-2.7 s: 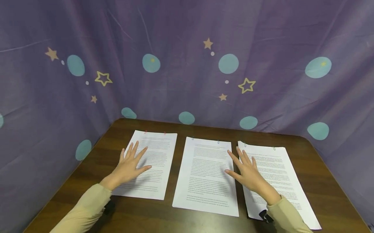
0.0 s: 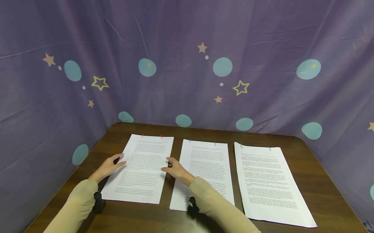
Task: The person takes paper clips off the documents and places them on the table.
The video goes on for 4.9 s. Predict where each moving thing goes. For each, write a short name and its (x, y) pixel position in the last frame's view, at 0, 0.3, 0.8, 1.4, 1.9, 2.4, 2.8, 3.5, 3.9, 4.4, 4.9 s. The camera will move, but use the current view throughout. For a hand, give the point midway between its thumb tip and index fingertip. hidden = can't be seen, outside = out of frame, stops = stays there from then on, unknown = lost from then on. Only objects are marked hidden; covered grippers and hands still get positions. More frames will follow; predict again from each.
white printed document stack: (143, 167) (142, 166) (143, 166) (145, 161) (156, 157) (174, 158) (189, 159) (208, 168) (211, 171) (213, 172) (214, 172)
red paper clip: (161, 137) (162, 136) (162, 136) (163, 125) (173, 117) (190, 116) (204, 117) (219, 124) (223, 125) (226, 126) (228, 126)
red paper clip: (142, 136) (143, 135) (142, 132) (140, 121) (148, 116) (164, 114) (179, 116) (193, 124) (197, 124) (200, 125) (200, 125)
left hand: (120, 158) (119, 156) (114, 158) (116, 153) (127, 150) (145, 151) (160, 152) (177, 162) (179, 163) (181, 163) (182, 164)
right hand: (160, 163) (162, 161) (163, 160) (169, 154) (181, 149) (199, 149) (214, 152) (233, 159) (239, 151) (236, 129) (227, 123)

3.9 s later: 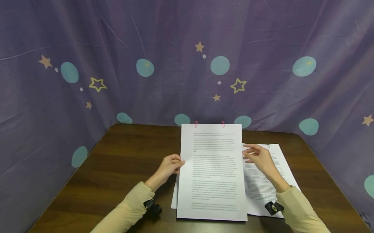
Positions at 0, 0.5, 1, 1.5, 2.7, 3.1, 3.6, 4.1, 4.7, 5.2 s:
red paper clip: (223, 124) (226, 124) (228, 124) (230, 125) (239, 126) (254, 129) (272, 138) (285, 147) (294, 157) (298, 164)
right hand: (239, 149) (236, 127) (226, 122) (225, 123) (237, 121) (252, 125) (269, 134) (283, 143) (291, 154) (295, 163)

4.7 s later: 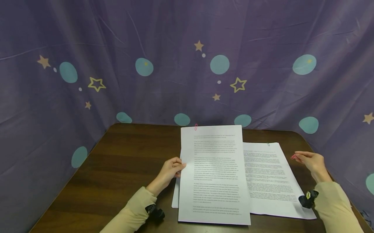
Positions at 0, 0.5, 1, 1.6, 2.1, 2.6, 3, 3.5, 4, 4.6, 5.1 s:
red paper clip: (294, 157) (298, 163) (299, 167) stops
red paper clip: (196, 127) (196, 127) (196, 127) (196, 127) (196, 127) (196, 127) (197, 127) (198, 128) (200, 129) (202, 130) (203, 129)
right hand: (291, 153) (295, 163) (297, 168) (287, 154) (265, 140) (241, 131) (220, 128) (204, 127) (198, 127) (198, 128) (201, 126)

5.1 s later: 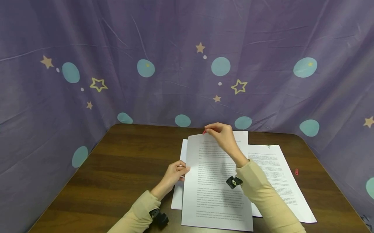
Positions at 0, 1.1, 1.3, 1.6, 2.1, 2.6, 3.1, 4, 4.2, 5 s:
red paper clip: (205, 132) (240, 137) (247, 139) (259, 143) (276, 150) (292, 163) (301, 173) stops
right hand: (202, 129) (238, 133) (246, 135) (259, 140) (274, 146) (289, 158) (298, 171) (300, 171) (297, 168) (269, 159)

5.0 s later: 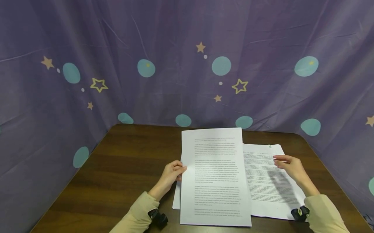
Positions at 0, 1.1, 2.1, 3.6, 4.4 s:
white printed document stack: (214, 175) (204, 171) (159, 162) (148, 164) (147, 168)
left hand: (181, 168) (172, 166) (130, 156) (119, 156) (118, 156)
right hand: (270, 158) (228, 163) (182, 158) (166, 161) (169, 163)

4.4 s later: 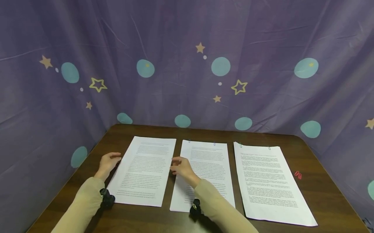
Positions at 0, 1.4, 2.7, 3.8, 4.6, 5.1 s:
left hand: (116, 157) (165, 156) (177, 160) (177, 162) (175, 159) (175, 159)
right hand: (167, 164) (213, 161) (223, 165) (226, 164) (229, 160) (230, 159)

